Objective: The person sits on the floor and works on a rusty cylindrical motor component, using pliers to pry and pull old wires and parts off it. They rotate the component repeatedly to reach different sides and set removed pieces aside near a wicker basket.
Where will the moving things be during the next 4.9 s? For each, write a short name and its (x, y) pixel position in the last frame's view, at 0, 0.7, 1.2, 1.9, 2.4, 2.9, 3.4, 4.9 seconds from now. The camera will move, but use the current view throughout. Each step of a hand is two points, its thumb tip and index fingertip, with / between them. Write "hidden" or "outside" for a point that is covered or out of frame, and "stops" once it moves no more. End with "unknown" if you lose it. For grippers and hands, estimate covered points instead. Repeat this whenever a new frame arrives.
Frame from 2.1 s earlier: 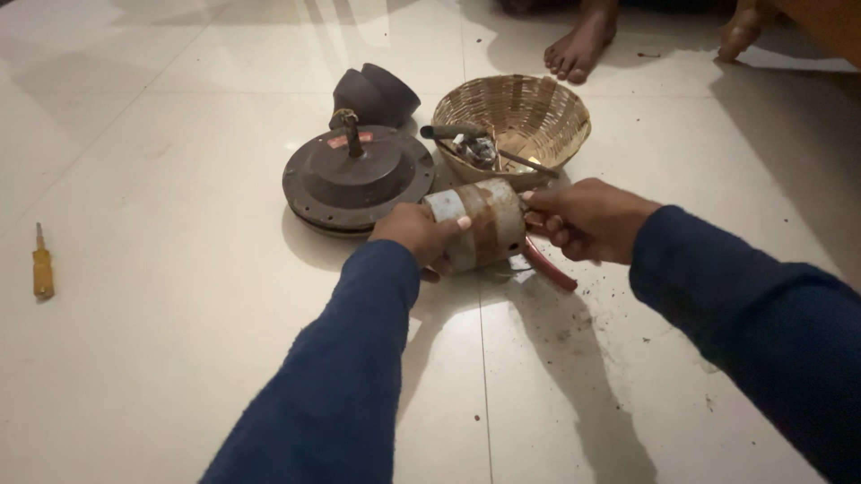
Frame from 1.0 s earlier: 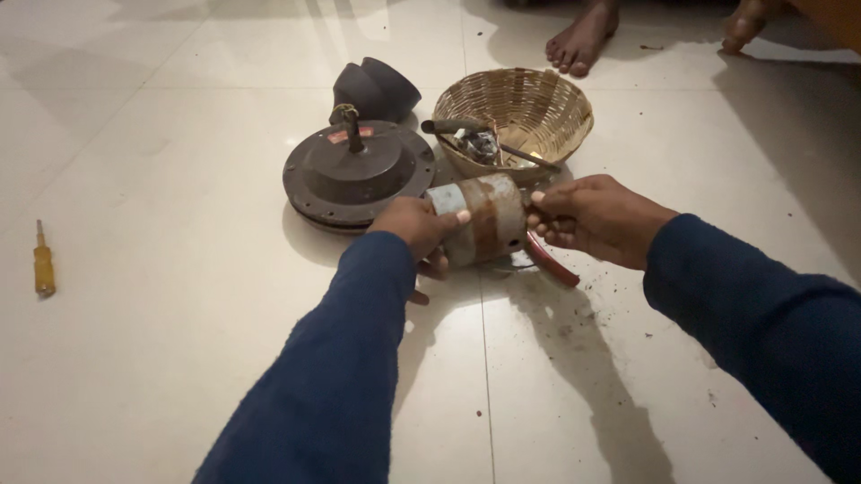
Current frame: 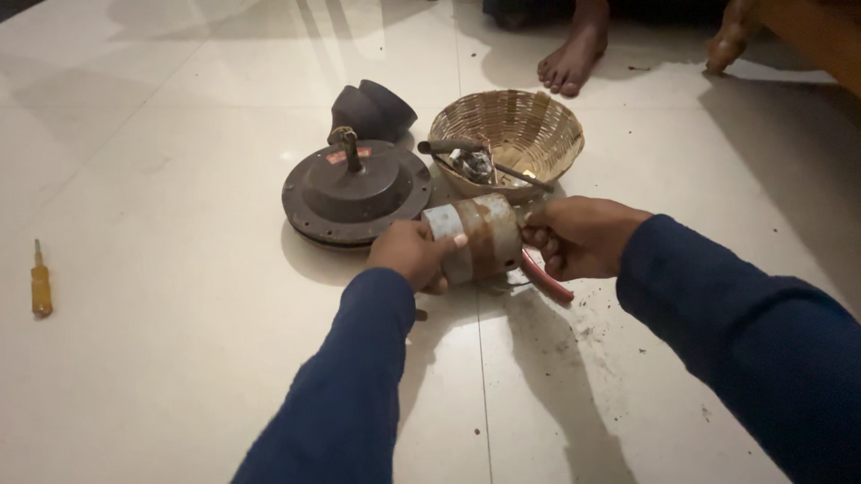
left hand: (465, 236)/(447, 260) (465, 242)/(448, 262) (463, 243)/(445, 266) (458, 235)/(437, 257) (434, 232)/(428, 239) (435, 241)/(432, 252) (430, 248)/(434, 250) (438, 247)/(431, 250)
right hand: (527, 218)/(532, 229) (526, 218)/(535, 237) (547, 260)/(543, 274) (532, 278)/(524, 282) (445, 224)/(466, 190) (445, 231)/(471, 194) stops

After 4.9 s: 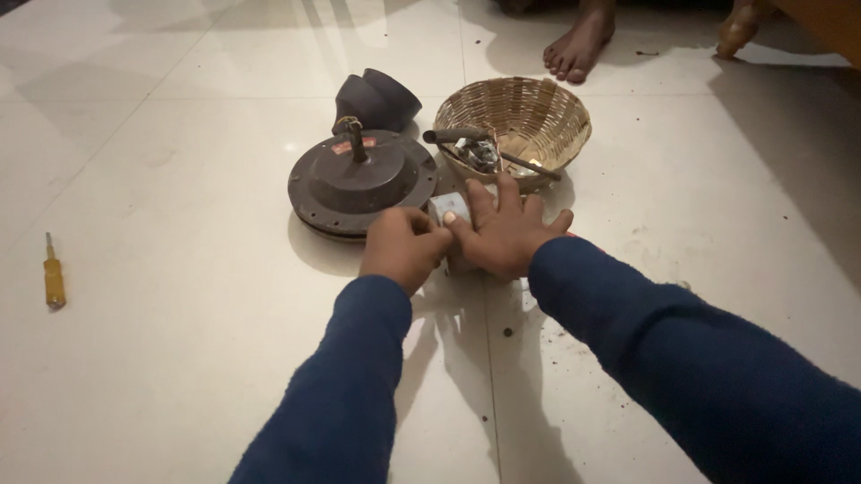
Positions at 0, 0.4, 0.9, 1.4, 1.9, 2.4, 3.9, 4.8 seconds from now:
rusty cylindrical motor: (470, 229) (479, 220) stops
red-handled pliers: (571, 216) (571, 216) (571, 216) (554, 302) (626, 336) (662, 278) (622, 202) (614, 210)
left hand: (444, 237)/(437, 240) (481, 251)/(466, 196) (486, 246)/(470, 193) (479, 232)/(468, 184) (480, 247)/(469, 189) (481, 247)/(460, 202) stops
right hand: (450, 222)/(476, 183) (488, 215)/(514, 180) (554, 294)/(582, 278) (542, 314)/(578, 267) (561, 274)/(566, 323) (567, 243)/(572, 295) (579, 204)/(576, 252) (578, 226)/(583, 267)

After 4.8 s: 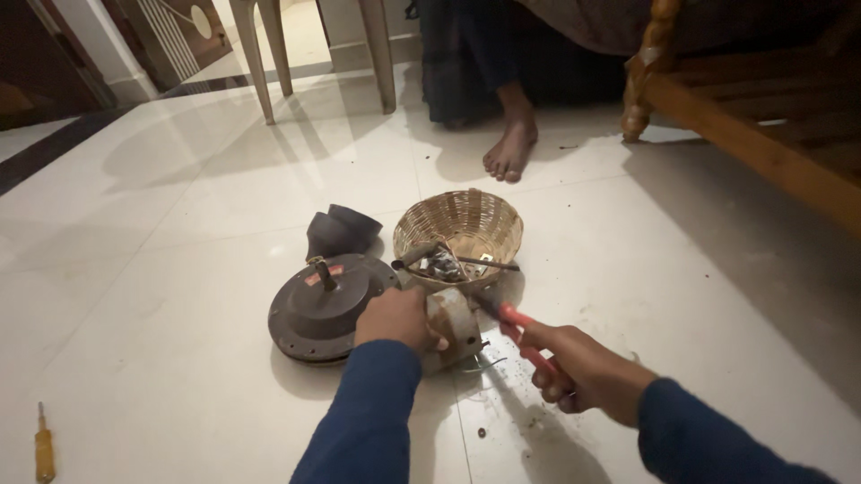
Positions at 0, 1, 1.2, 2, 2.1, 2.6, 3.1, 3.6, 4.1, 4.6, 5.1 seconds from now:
red-handled pliers: (518, 329) (523, 307) (530, 316) (500, 336) (501, 338) (513, 376) stops
left hand: (442, 347)/(419, 309) (443, 346)/(414, 314) (439, 339)/(416, 316) (401, 343)/(394, 325) (397, 345)/(387, 328) (400, 342)/(403, 333) (400, 333)/(412, 353) (395, 324)/(395, 360) (399, 340)/(404, 353) (393, 331)/(397, 355) (397, 345)/(399, 351)
right hand: (520, 325)/(532, 360) (517, 304)/(517, 330) (524, 304)/(531, 351) (503, 365)/(528, 345) (510, 369)/(528, 343) (459, 308)/(474, 272) (404, 330)/(402, 309) (414, 333)/(403, 319) (404, 325)/(414, 296) stops

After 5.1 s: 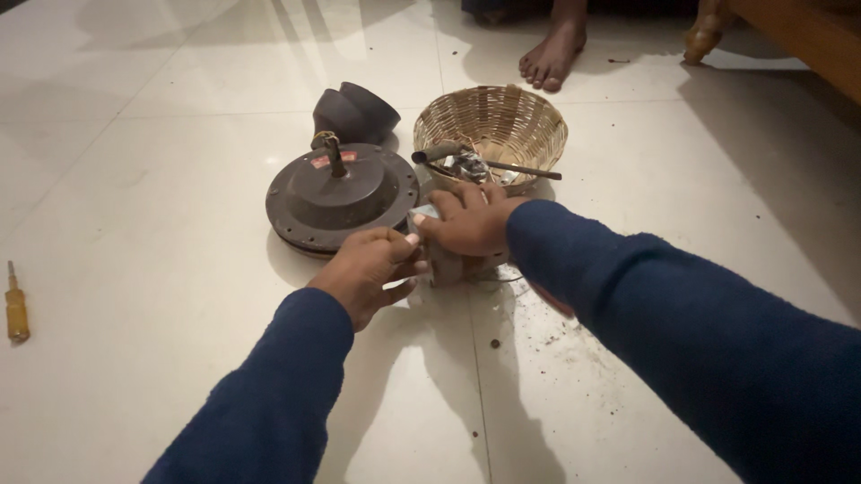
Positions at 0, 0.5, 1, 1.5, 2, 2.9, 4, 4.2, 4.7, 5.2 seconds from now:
left hand: (412, 244)/(413, 251) (404, 226)/(410, 260) (410, 242)/(418, 262) (396, 223)/(413, 256) (409, 235)/(420, 244) (403, 232)/(415, 248) (402, 221)/(412, 254) (395, 240)/(398, 256) (411, 244)/(412, 255) (397, 233)/(420, 254)
right hand: (421, 228)/(433, 201) (419, 229)/(433, 200) (415, 234)/(432, 199) (416, 233)/(433, 200) (417, 233)/(436, 198) (414, 232)/(433, 196) (417, 243)/(421, 216) (418, 236)/(437, 202) (417, 237)/(439, 200) (412, 236)/(434, 194)

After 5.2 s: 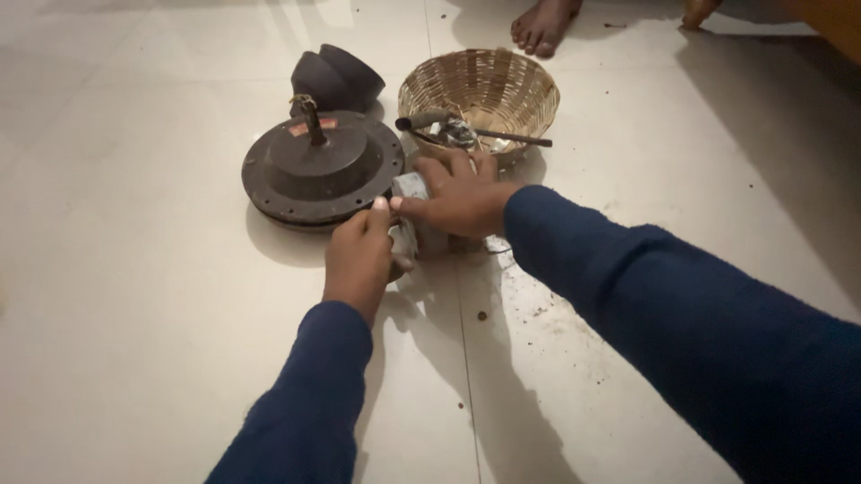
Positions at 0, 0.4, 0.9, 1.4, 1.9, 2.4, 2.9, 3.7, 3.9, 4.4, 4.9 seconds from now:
long thin metal bolt: hidden hidden hidden hidden hidden (409, 217) (400, 234) (396, 227) (394, 227) (387, 226) (396, 216)
left hand: (381, 203)/(405, 225) (373, 168)/(393, 207) (405, 194)/(412, 204) (386, 199)/(392, 223) (408, 200)/(400, 222) (409, 241)/(401, 239) (414, 226)/(394, 240) (385, 220)/(397, 246) (387, 219)/(402, 242) (359, 195)/(359, 235) (387, 222)/(389, 218)
right hand: (397, 207)/(420, 164) (400, 198)/(423, 153) (402, 203)/(424, 156) (411, 208)/(430, 160) (413, 214)/(434, 165) (414, 207)/(436, 169) (421, 239)/(431, 193) (415, 227)/(435, 176) (413, 227)/(431, 176) (408, 215)/(432, 176) (407, 187)/(431, 167)

